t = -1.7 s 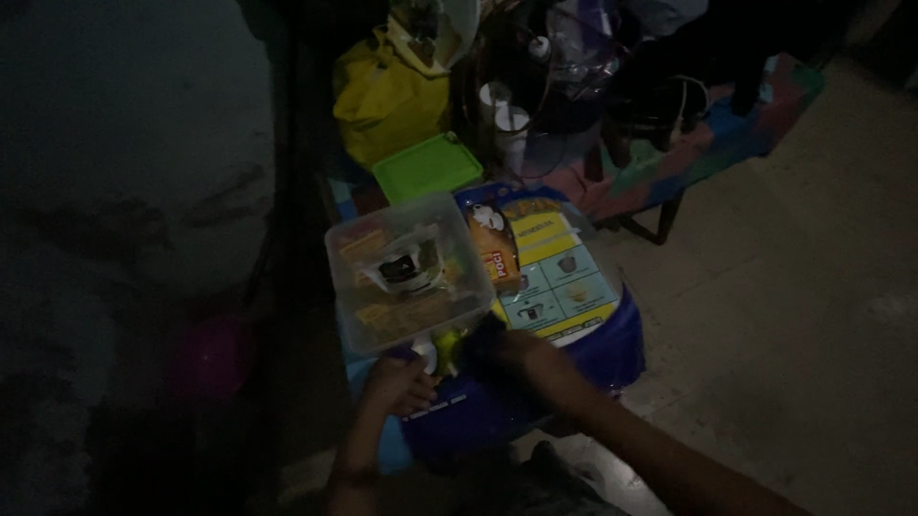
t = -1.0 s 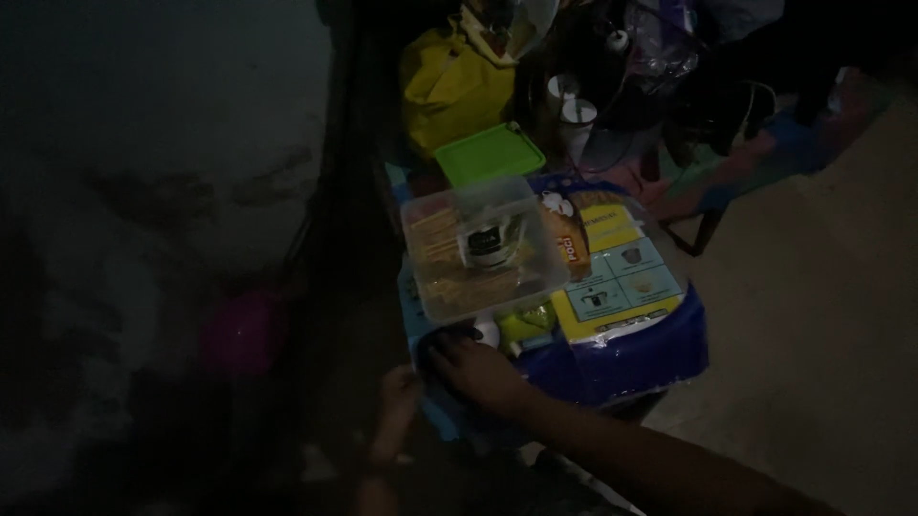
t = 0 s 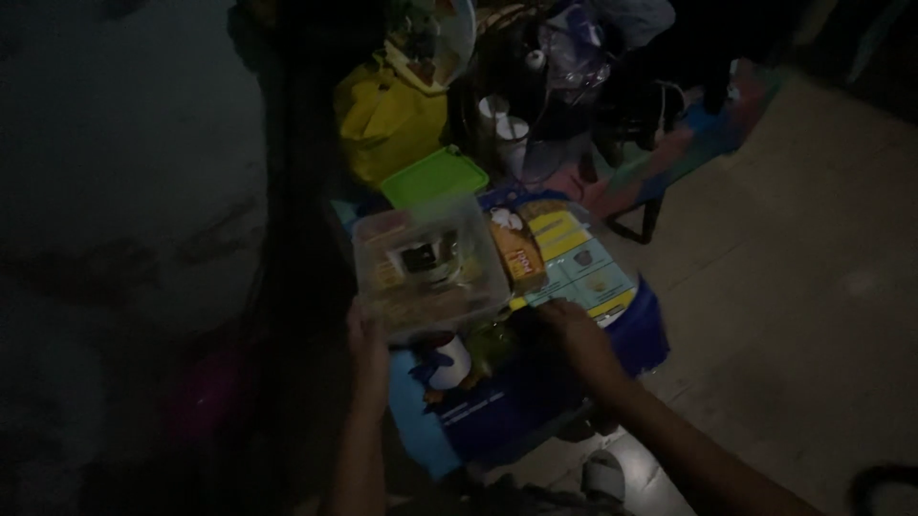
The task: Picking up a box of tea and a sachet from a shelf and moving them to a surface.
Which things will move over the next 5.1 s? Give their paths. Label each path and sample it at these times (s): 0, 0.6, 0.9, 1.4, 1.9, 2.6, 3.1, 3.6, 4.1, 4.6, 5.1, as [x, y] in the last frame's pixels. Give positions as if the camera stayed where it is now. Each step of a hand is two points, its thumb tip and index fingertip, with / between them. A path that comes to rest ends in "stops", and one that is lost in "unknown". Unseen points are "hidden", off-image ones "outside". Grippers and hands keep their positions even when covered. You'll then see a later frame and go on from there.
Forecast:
dark wiping cloth: [532, 327] [554, 265] [542, 250] [554, 286] [527, 338] [434, 381] [558, 272] [551, 285] [531, 228] [548, 308] [561, 292]
left hand: [373, 309]/[360, 298] [381, 349]/[377, 329] [420, 381]/[399, 362] [439, 387]/[396, 358] [421, 379]/[403, 357] [394, 417]/[382, 395] [445, 383]/[435, 394] [466, 357]/[456, 384] stops
right hand: [545, 329]/[533, 315] [565, 284]/[550, 250] [552, 261]/[538, 245] [569, 303]/[550, 282] [540, 337]/[524, 334] [458, 390]/[441, 380] [569, 284]/[553, 265] [561, 315]/[548, 269] [530, 237]/[522, 212] [561, 326]/[540, 306] [572, 315]/[556, 291]

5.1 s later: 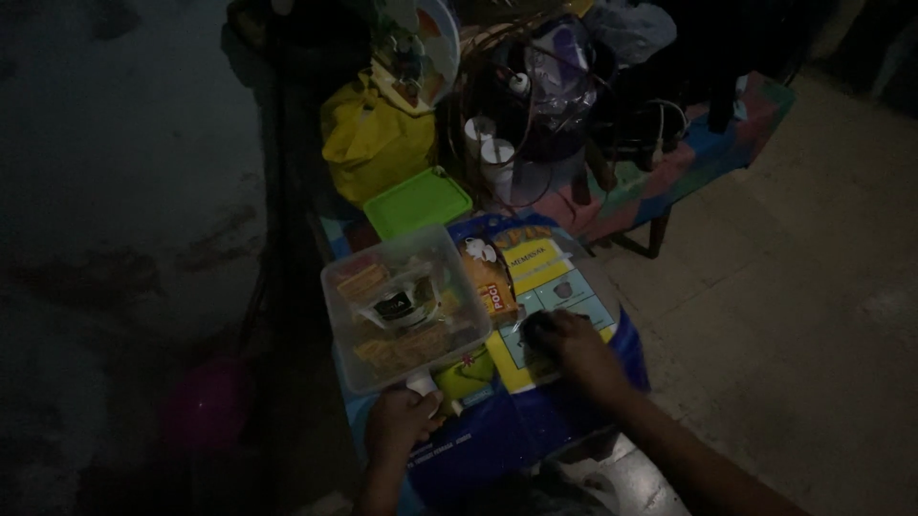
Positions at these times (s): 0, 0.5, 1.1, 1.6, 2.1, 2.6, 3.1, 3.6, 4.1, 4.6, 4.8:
orange Poci tea box: [488, 277] [488, 277] [488, 277] [488, 277] [488, 277] [488, 277] [488, 277] [486, 273] [524, 266] [434, 269] [415, 283]
white sachet with black label: [397, 305] [397, 305] [397, 305] [397, 305] [397, 305] [397, 305] [397, 305] [406, 305] [433, 267] [357, 286] [360, 288]
dark wiping cloth: [538, 331] [538, 309] [545, 322] [542, 293] [535, 304] [538, 314] [542, 336] [525, 310] [568, 282] [492, 285] [462, 318]
left hand: [441, 394]/[432, 423] [444, 395]/[433, 424] [442, 394]/[434, 422] [445, 393]/[431, 422] [444, 394]/[433, 424] [443, 393]/[434, 418] [463, 412]/[454, 428] [408, 329]/[393, 308] [433, 299]/[429, 296] [362, 319]/[354, 318] [370, 324]/[358, 324]
right hand: [548, 355]/[532, 329] [554, 326]/[532, 303] [557, 344]/[540, 311] [553, 313]/[541, 292] [548, 328]/[535, 307] [547, 332]/[531, 313] [566, 335]/[551, 320] [499, 271]/[532, 286] [548, 271]/[561, 266] [453, 265]/[481, 261] [429, 295]/[449, 299]

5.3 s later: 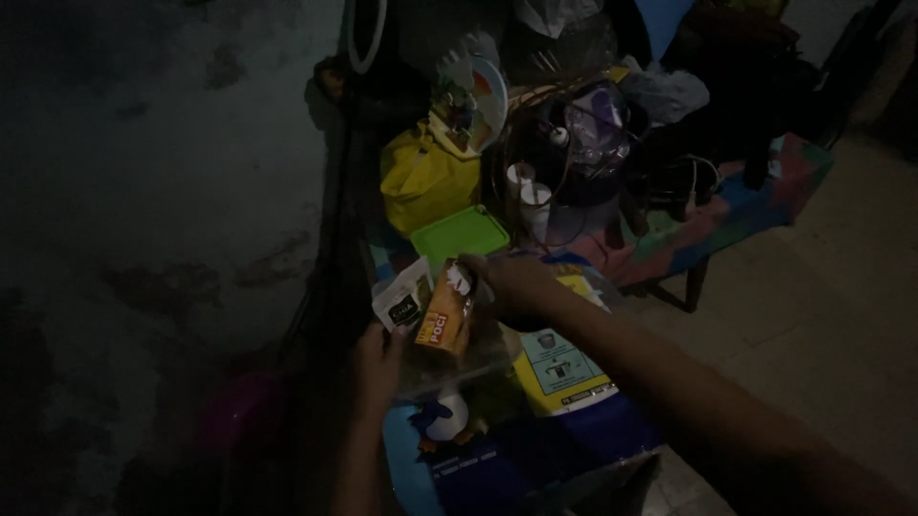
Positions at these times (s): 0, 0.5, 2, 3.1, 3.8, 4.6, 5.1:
orange Poci tea box: [449, 308] [433, 320] [457, 297] stops
white sachet with black label: [403, 301] [401, 296] [430, 306] stops
dark wiping cloth: [514, 312] [507, 349] [547, 353] [501, 311] [396, 357] [418, 369] [513, 322]
clear plastic container: [448, 340] [448, 340] [448, 340] [448, 340] [448, 340] [458, 316] [443, 317]
left hand: [400, 327]/[398, 324] [379, 316]/[393, 315] [432, 376]/[403, 361] [363, 382]/[368, 380] [391, 369]/[401, 352] [405, 367]/[406, 349] [487, 367]/[419, 347]
right hand: [480, 312]/[467, 253] [479, 325]/[497, 316] [563, 377]/[546, 344] [520, 335]/[501, 318] [408, 399]/[406, 356] [431, 418]/[417, 379] [513, 332]/[498, 326]

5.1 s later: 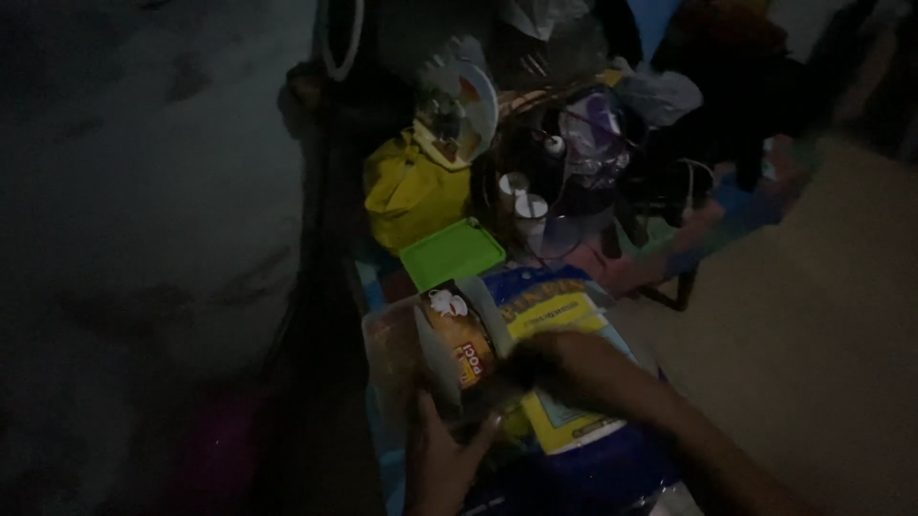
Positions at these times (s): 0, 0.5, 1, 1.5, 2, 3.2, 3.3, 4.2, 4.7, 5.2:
dark wiping cloth: [522, 367] [456, 278] [538, 333] [545, 423] [492, 446] [543, 348] [552, 362] [591, 365] [570, 388] [548, 397]
left hand: [492, 410]/[416, 388] [469, 362]/[463, 365] [433, 433]/[384, 400] [413, 473]/[405, 457] [420, 472]/[395, 438] [504, 470]/[481, 470] [503, 468]/[481, 469] [491, 456]/[478, 470] stops
right hand: [523, 380]/[506, 372] [477, 289]/[456, 283] [543, 350]/[535, 334] [555, 435]/[537, 410] [496, 463]/[482, 458] [554, 382]/[536, 345] [564, 398]/[544, 361] [587, 393]/[583, 366] [574, 418]/[562, 376] [556, 422]/[539, 391]

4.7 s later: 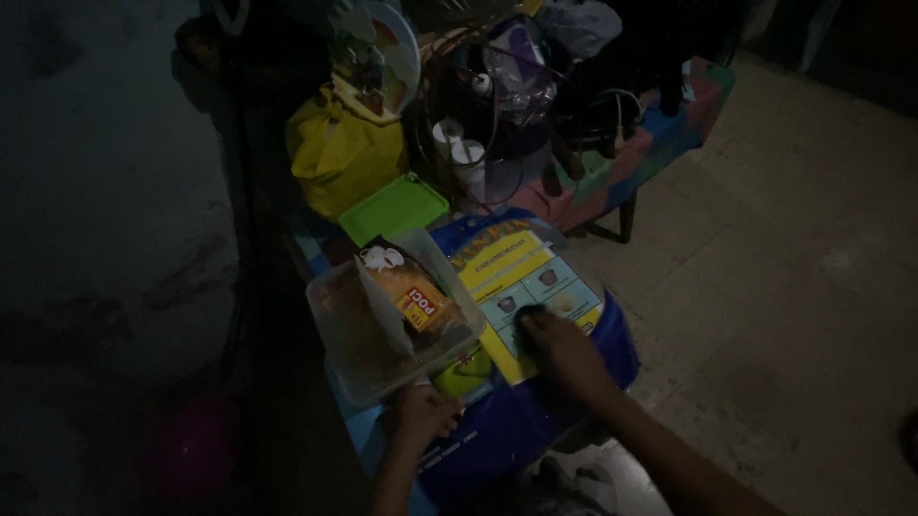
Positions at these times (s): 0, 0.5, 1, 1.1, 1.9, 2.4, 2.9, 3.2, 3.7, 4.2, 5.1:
dark wiping cloth: [531, 324] [511, 336] [505, 328] [518, 332] [494, 301] [500, 327] [497, 308] [505, 325] [516, 308] [513, 303] [514, 301]
right hand: [538, 351]/[522, 314] [522, 358]/[502, 332] [519, 346]/[495, 320] [531, 349]/[508, 327] [500, 329]/[482, 298] [506, 356]/[491, 321] [498, 338]/[485, 305] [514, 350]/[498, 316] [510, 336]/[491, 312] [504, 334]/[489, 311] [503, 331]/[493, 309]

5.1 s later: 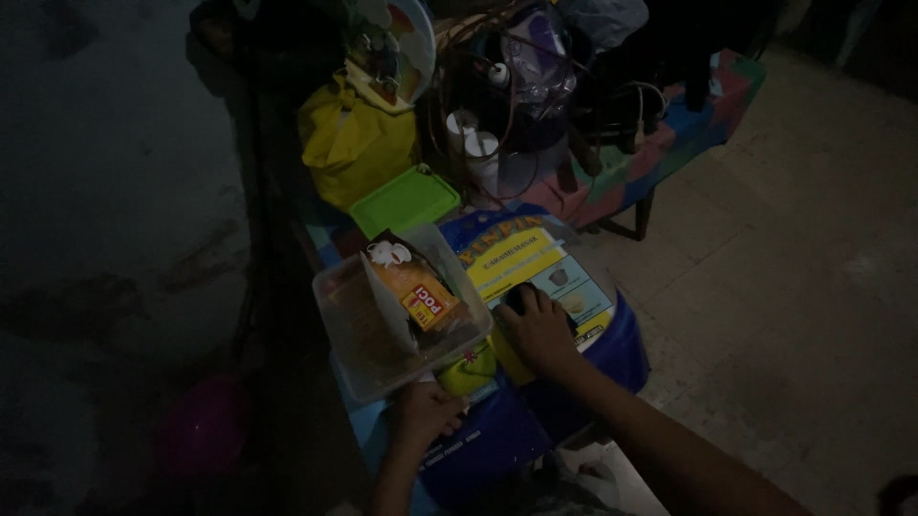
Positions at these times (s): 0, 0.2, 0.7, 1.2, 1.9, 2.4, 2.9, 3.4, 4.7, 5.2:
dark wiping cloth: [522, 300] [522, 300] [522, 303] [522, 302] [488, 283] [501, 310] [486, 274] [545, 297] [516, 241] [536, 328]
right hand: [509, 330]/[499, 307] [509, 330]/[498, 308] [517, 331]/[508, 305] [514, 333]/[504, 308] [487, 309]/[470, 286] [509, 344]/[486, 316] [483, 311]/[468, 277] [541, 340]/[529, 294] [507, 263]/[507, 229] [541, 360]/[521, 328]

